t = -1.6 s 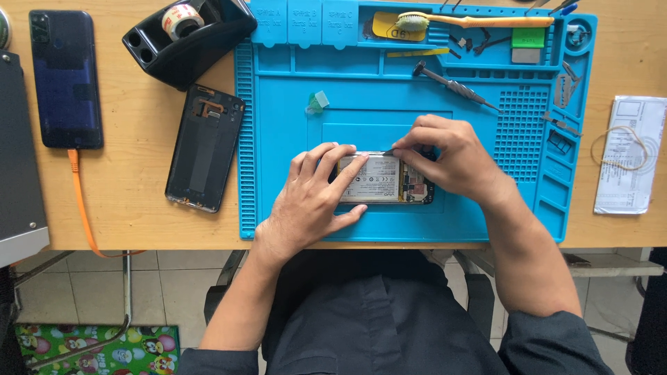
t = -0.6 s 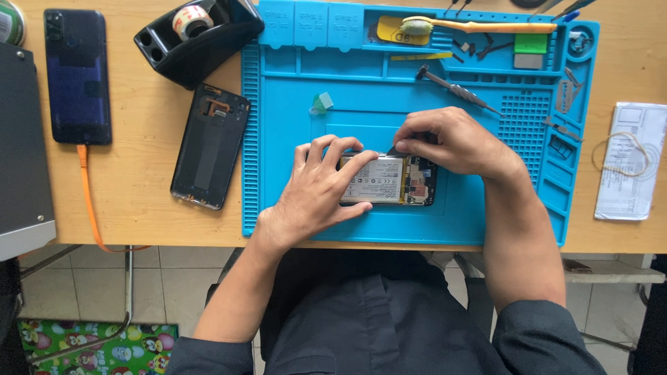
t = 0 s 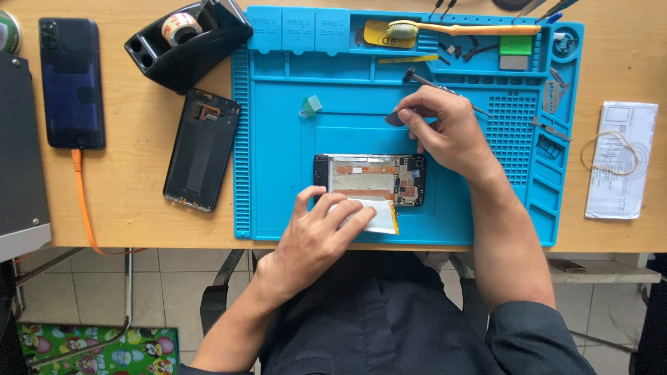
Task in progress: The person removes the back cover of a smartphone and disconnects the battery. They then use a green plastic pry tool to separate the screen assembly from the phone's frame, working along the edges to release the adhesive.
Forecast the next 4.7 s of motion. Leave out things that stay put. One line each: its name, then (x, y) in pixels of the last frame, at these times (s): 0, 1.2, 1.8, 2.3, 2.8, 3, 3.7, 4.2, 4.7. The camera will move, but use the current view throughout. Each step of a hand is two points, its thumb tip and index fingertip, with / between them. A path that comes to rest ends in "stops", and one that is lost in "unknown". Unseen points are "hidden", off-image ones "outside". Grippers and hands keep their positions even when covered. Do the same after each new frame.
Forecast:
white phone battery with yellow edges: (370, 216) (269, 131) stops
left hand: (360, 223)/(373, 213) (344, 167)/(346, 151) (341, 159)/(343, 160) (344, 160)/(343, 159) (341, 165)/(345, 157) (341, 161)/(344, 158) (347, 174)/(346, 175) (347, 202)/(351, 194) (348, 211)/(358, 182)
right hand: (403, 110)/(393, 113) (390, 175)/(380, 161) (385, 158)/(383, 159) (384, 159)/(383, 160) (386, 162)/(381, 163) (385, 164)/(381, 162) (383, 181)/(381, 180) (385, 196)/(377, 196) (391, 217)/(382, 201)

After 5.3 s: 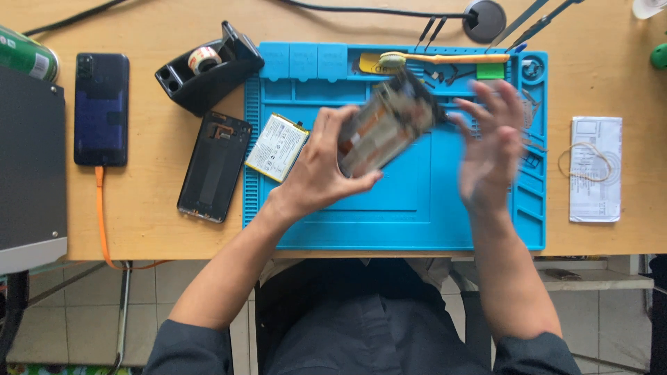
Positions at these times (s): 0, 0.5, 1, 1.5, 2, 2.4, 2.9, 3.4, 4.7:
black smartphone body with screen: (386, 125) (393, 122) (389, 125) (385, 130) (438, 92) (440, 86) (384, 139) (383, 144) (384, 128)
left hand: (381, 178)/(364, 107) (376, 127)/(374, 87) (375, 127)/(377, 102) (368, 125)/(367, 122) (402, 178)/(407, 182) (400, 177)/(404, 144) (384, 170)/(369, 96) (384, 176)/(366, 91) (351, 148)/(346, 116)
right hand: (508, 130)/(501, 82) (438, 103)/(381, 84) (437, 109)/(381, 86) (429, 116)/(377, 95) (494, 84)/(435, 46) (463, 95)/(464, 46) (366, 187)/(395, 104) (362, 183)/(417, 104) (439, 112)/(452, 85)

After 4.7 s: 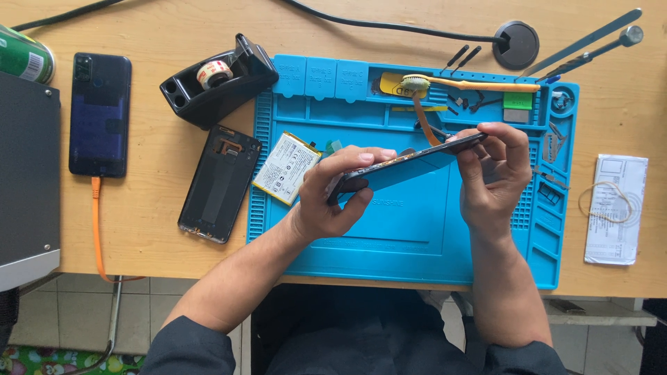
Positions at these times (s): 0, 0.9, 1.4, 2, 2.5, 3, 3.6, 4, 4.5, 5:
black smartphone body with screen: (409, 167) (407, 194) (408, 194) (393, 234) stops
green pry tool with metal blade: (517, 105) (517, 105) (519, 105) (529, 93) (431, 192) (392, 187) (422, 180) (382, 193) (378, 197) (377, 197)
left hand: (373, 189)/(372, 158) (387, 215)/(367, 163) (382, 223)/(380, 165) (367, 256)/(366, 201) (362, 255)/(362, 206) stops
right hand: (467, 151)/(484, 125) (461, 168)/(458, 157) (514, 104)/(528, 90) (549, 87)/(552, 90) (437, 195)/(431, 179) (399, 188)/(388, 165) (420, 182)/(420, 176) (386, 194)/(379, 192) (383, 197)/(377, 196) (380, 198)/(377, 199)

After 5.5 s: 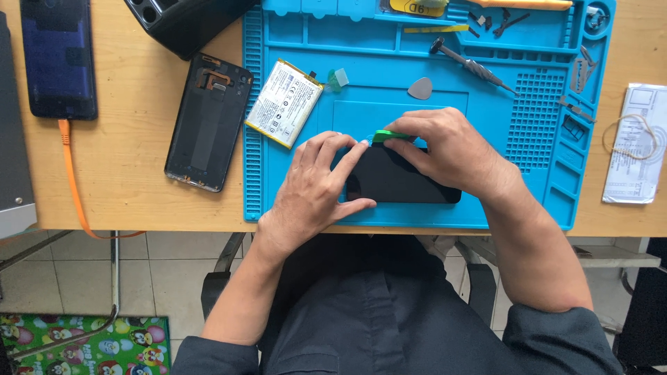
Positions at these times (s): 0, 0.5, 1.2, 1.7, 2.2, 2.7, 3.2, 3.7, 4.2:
green pry tool with metal blade: (389, 136) (396, 135) (385, 138) (384, 140) (503, 135) (520, 150) (435, 166) (567, 149) (481, 170)
left hand: (369, 202)/(368, 145) (369, 201)/(366, 143) (371, 201)/(361, 144) (369, 201)/(362, 143) (376, 200)/(366, 157) (377, 201)/(367, 159) (369, 205)/(372, 155) (378, 204)/(366, 135) (384, 205)/(339, 135)
right hand: (388, 138)/(386, 141) (401, 141)/(395, 138) (390, 140)/(388, 139) (391, 141)/(389, 142) (497, 135)/(495, 128) (512, 148)/(511, 143) (433, 159)/(429, 156) (561, 151)/(559, 143) (476, 174)/(476, 164)

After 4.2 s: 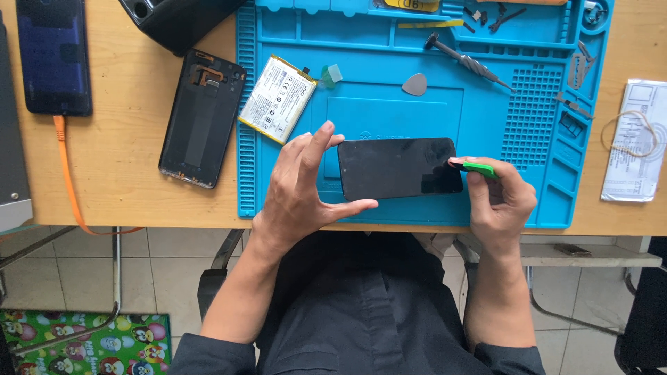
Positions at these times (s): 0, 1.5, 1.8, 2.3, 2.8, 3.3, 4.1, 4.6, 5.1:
black smartphone body with screen: (400, 168) (371, 174) (367, 162) (365, 165) (364, 165) (364, 165) (364, 165) (383, 173) (408, 203)
green pry tool with metal blade: (475, 168) (448, 241) (489, 156) (411, 129) (403, 133) (402, 129) (396, 126) (483, 112) (463, 256)
left hand: (377, 203)/(328, 132) (385, 148)/(412, 140) (382, 185)/(391, 133) (365, 193)/(371, 139) (366, 194)/(372, 140) (366, 193)/(369, 137) (367, 194)/(368, 135) (370, 191)/(384, 143) (407, 216)/(396, 198)
right hand: (470, 171)/(470, 162) (430, 232)/(437, 232) (475, 156)/(477, 150) (417, 130)/(406, 126) (410, 137)/(400, 130) (409, 134)/(400, 128) (403, 131)/(395, 124) (475, 115)/(479, 106) (452, 244)/(470, 243)

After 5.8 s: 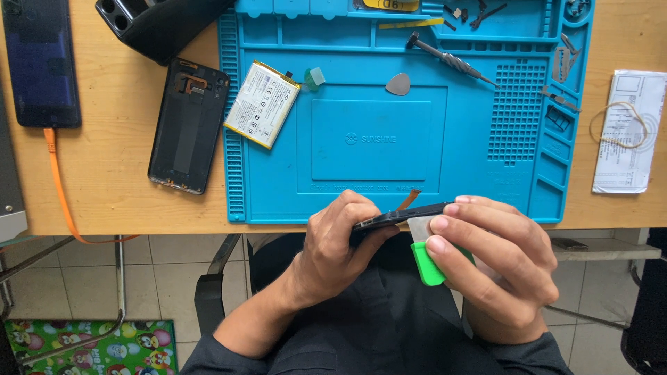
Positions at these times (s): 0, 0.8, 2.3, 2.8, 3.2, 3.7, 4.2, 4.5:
green pry tool with metal blade: (426, 254) (455, 211) (427, 232) (428, 231) (424, 240) (432, 230) (438, 212) (439, 209)
left hand: (394, 229)/(378, 218) (393, 224)/(380, 220) (390, 242)/(373, 229) (387, 243)/(371, 229) (389, 244)/(369, 235) (386, 246)/(369, 238) (387, 248)/(369, 241) (386, 254)/(368, 245)
right hand: (431, 249)/(432, 244) (446, 204)/(447, 199) (429, 228)/(428, 214) (411, 227)/(426, 214) (423, 243)/(425, 221) (416, 222)/(427, 211) (428, 211)/(428, 202) (428, 214)/(428, 205)

